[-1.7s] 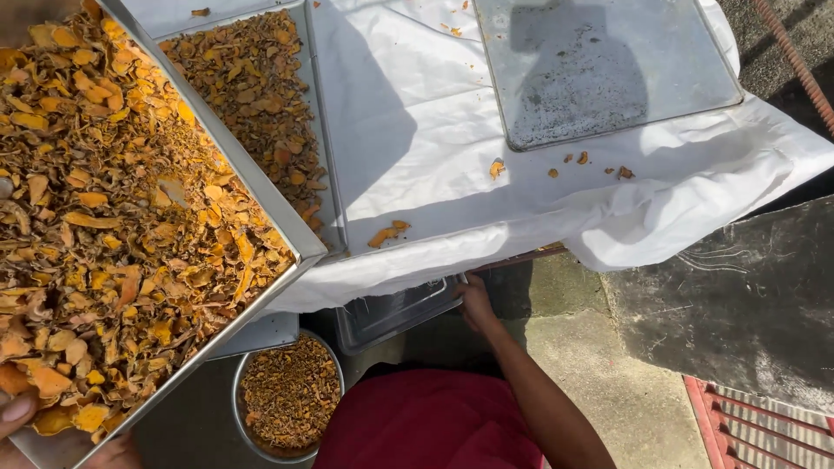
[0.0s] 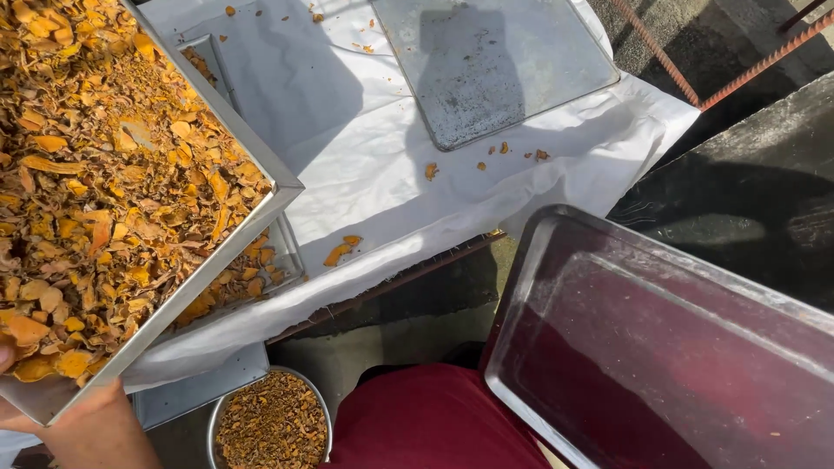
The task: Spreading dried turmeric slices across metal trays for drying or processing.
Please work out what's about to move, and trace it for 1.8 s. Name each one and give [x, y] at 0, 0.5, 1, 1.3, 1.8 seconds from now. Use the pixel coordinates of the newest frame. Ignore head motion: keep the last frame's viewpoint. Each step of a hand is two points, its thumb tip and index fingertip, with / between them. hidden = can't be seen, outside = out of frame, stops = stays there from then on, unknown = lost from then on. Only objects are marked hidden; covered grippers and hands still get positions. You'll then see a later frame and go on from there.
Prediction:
empty shiny steel tray: hidden hidden [574, 160] [505, 83] [476, 61]
left hand: [2, 372]/[16, 346] [54, 350]/outside [13, 347]/outside [7, 349]/outside [32, 346]/outside

